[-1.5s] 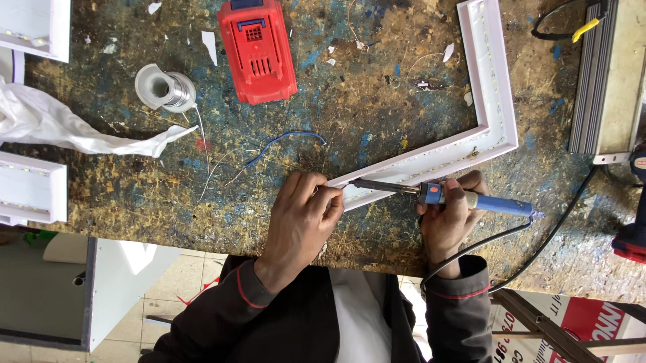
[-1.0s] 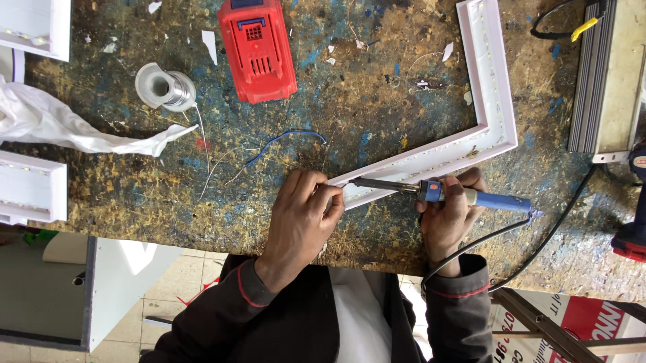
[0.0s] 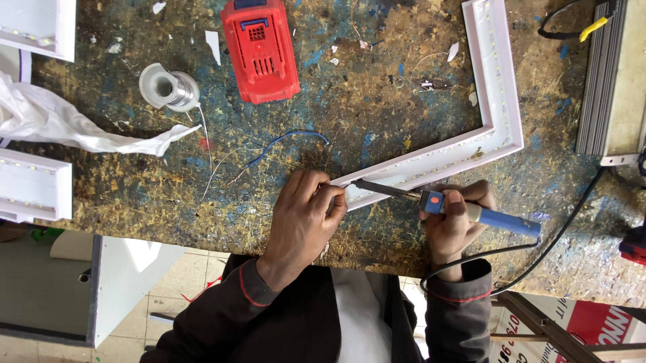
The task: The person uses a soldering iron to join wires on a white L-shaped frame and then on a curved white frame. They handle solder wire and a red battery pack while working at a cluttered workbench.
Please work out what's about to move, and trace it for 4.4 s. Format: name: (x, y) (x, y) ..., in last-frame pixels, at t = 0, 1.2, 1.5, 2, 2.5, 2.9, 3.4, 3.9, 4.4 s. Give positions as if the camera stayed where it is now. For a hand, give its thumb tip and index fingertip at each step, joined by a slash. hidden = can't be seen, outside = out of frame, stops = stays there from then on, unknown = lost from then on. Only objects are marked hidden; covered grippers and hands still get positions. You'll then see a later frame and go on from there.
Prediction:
blue-handled soldering iron: (447, 205) (445, 212) (447, 210) (480, 201) (459, 207) (451, 204) stops
right hand: (443, 190)/(448, 202) (447, 198)/(451, 206) (446, 196)/(450, 205) (488, 213)/(496, 195) (464, 196)/(472, 197) (455, 193)/(461, 201) (456, 192)/(458, 201) stops

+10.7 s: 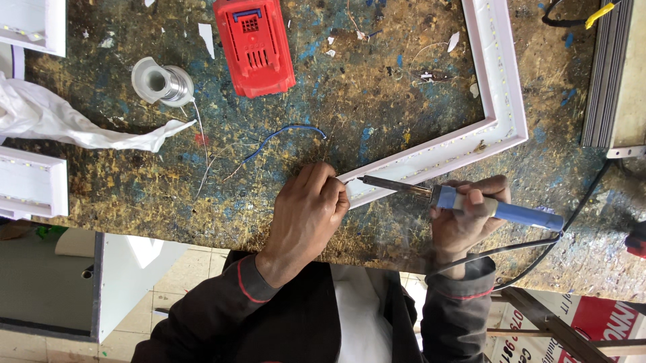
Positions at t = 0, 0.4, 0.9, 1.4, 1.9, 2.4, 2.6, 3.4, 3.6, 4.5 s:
short blue wire: (281, 128) (281, 128) (281, 128) (281, 128) (281, 128) (281, 128) (281, 128) (324, 181) (339, 200) (343, 181)
thin dark red wire: (347, 182) (347, 182) (342, 184) (332, 190) (333, 189) (335, 190) (335, 189) (337, 196) stops
left hand: (332, 190)/(333, 199) (332, 191)/(332, 199) (331, 195)/(332, 203) (349, 212)/(327, 215) (350, 211)/(324, 220) (350, 212)/(323, 220) (349, 214)/(324, 221) (303, 154)/(309, 153) (330, 217)/(327, 217) (342, 196)/(344, 197)
right hand: (472, 190)/(463, 195) (477, 191)/(468, 196) (484, 186)/(473, 192) (479, 188)/(478, 192) (466, 182)/(465, 192) (468, 183)/(463, 194) (475, 185)/(468, 193) (488, 188)/(476, 197) (480, 187)/(466, 202) (471, 179)/(460, 190)

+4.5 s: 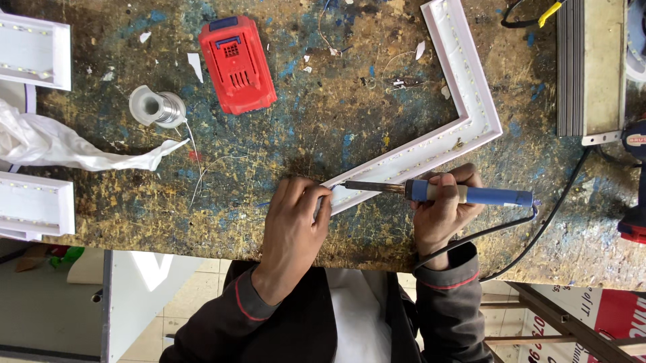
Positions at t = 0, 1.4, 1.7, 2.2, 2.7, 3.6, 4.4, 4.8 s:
blue-handled soldering iron: (436, 192) (364, 208) (366, 208) (404, 186) (463, 219) (429, 203) stops
short blue wire: (331, 188) (309, 226) (313, 229) (307, 216) (321, 201) (328, 189) (313, 206) (313, 206)
left hand: (326, 199)/(329, 200) (327, 232)/(328, 231) (327, 235)/(333, 235) (322, 220)/(319, 211) (326, 207)/(323, 204) (327, 192)/(323, 194) stops
right hand: (445, 173)/(437, 186) (335, 237)/(354, 248) (345, 232)/(363, 249) (363, 233)/(385, 210) (487, 211)/(481, 224) (442, 186)/(436, 195) (437, 185)/(432, 197) (435, 188)/(430, 196)

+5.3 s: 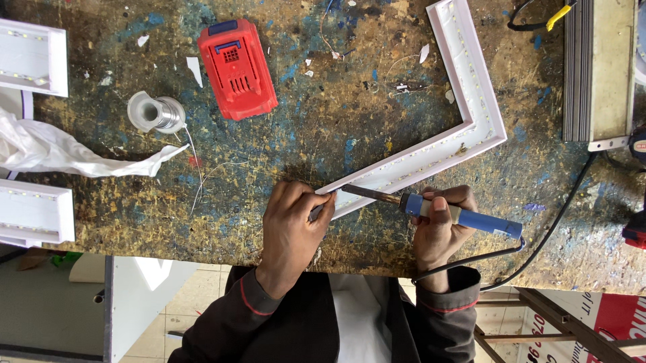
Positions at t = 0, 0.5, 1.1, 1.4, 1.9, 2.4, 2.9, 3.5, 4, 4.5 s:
blue-handled soldering iron: (428, 208) (431, 208) (435, 211) (439, 216) (435, 206) (435, 207) (435, 209) (429, 210) (426, 208) (451, 208)
right hand: (438, 195)/(431, 201) (442, 196)/(433, 200) (450, 202)/(442, 206) (453, 205)/(446, 213) (446, 192)/(439, 202) (449, 193)/(443, 206) (450, 196)/(438, 203) (442, 194)/(435, 208) (439, 192)/(432, 204) (470, 195)/(468, 201)

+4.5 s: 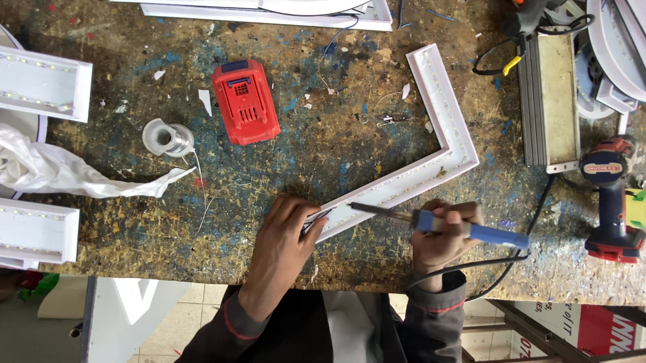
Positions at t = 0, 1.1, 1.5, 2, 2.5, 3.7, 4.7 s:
blue-handled soldering iron: (436, 223) (490, 171) stops
red battery pack: (245, 102) (245, 102) (250, 103) (240, 128) (250, 127) (282, 136) (282, 136)
short blue wire: (308, 225) (292, 222) (292, 222) hidden hidden hidden (295, 202)
thin dark red wire: hidden (278, 217) (278, 217) hidden hidden hidden (264, 166)
left hand: (326, 221)/(319, 213) (242, 188)/(223, 157) (261, 143)/(230, 73) (238, 147)/(219, 112) (258, 174)/(244, 92) (294, 219)/(305, 213) (272, 183)/(283, 181)
right hand: (452, 211)/(451, 216) (505, 218)/(497, 182) (452, 225)/(456, 206) (295, 242)/(281, 241) (324, 199)/(310, 198) (312, 212)/(303, 165) (310, 177)/(313, 183)

